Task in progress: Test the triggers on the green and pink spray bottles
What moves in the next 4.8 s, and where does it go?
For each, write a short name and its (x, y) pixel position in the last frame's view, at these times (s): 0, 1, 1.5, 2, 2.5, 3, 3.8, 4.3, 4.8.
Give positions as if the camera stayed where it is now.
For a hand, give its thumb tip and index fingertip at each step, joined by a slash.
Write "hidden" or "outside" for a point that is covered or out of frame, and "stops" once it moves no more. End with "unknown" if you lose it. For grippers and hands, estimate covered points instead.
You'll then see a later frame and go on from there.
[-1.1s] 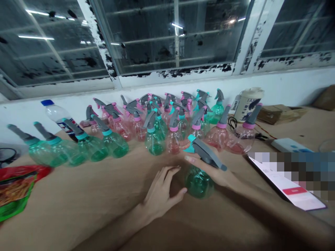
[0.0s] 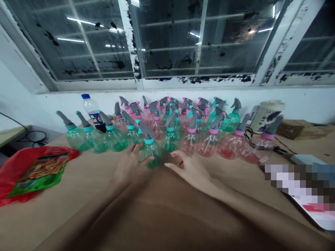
green spray bottle with grey trigger head: (150, 150) (152, 137) stops
green spray bottle with grey trigger head: (170, 138) (169, 138) (177, 157) (188, 165) (204, 173) (206, 174) (207, 172) (212, 170) (214, 172)
left hand: (152, 156)/(146, 144) (152, 141)/(148, 130) (166, 168)/(161, 149) (189, 179)/(182, 159) (211, 194)/(203, 162) (216, 200)/(209, 164) (217, 196)/(205, 157) (209, 204)/(201, 158) (211, 203)/(201, 163)
right hand: (168, 164)/(171, 154) (165, 138)/(172, 130) (180, 162)/(179, 148) (193, 171)/(190, 156) (216, 179)/(202, 157) (201, 166)/(203, 133) (203, 152)/(202, 148) (206, 151)/(202, 147) (209, 150)/(207, 153)

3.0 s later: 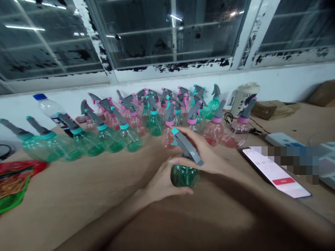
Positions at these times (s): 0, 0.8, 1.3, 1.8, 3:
green spray bottle with grey trigger head: (184, 169) (185, 167) (188, 163) stops
left hand: (194, 194)/(188, 158) (196, 189)/(184, 152) (190, 198)/(181, 153) (192, 196)/(183, 157) (192, 192)/(182, 162)
right hand: (174, 164)/(173, 128) (176, 149)/(175, 145) (180, 147)/(177, 143) (182, 146)/(181, 149) (180, 147)/(179, 148)

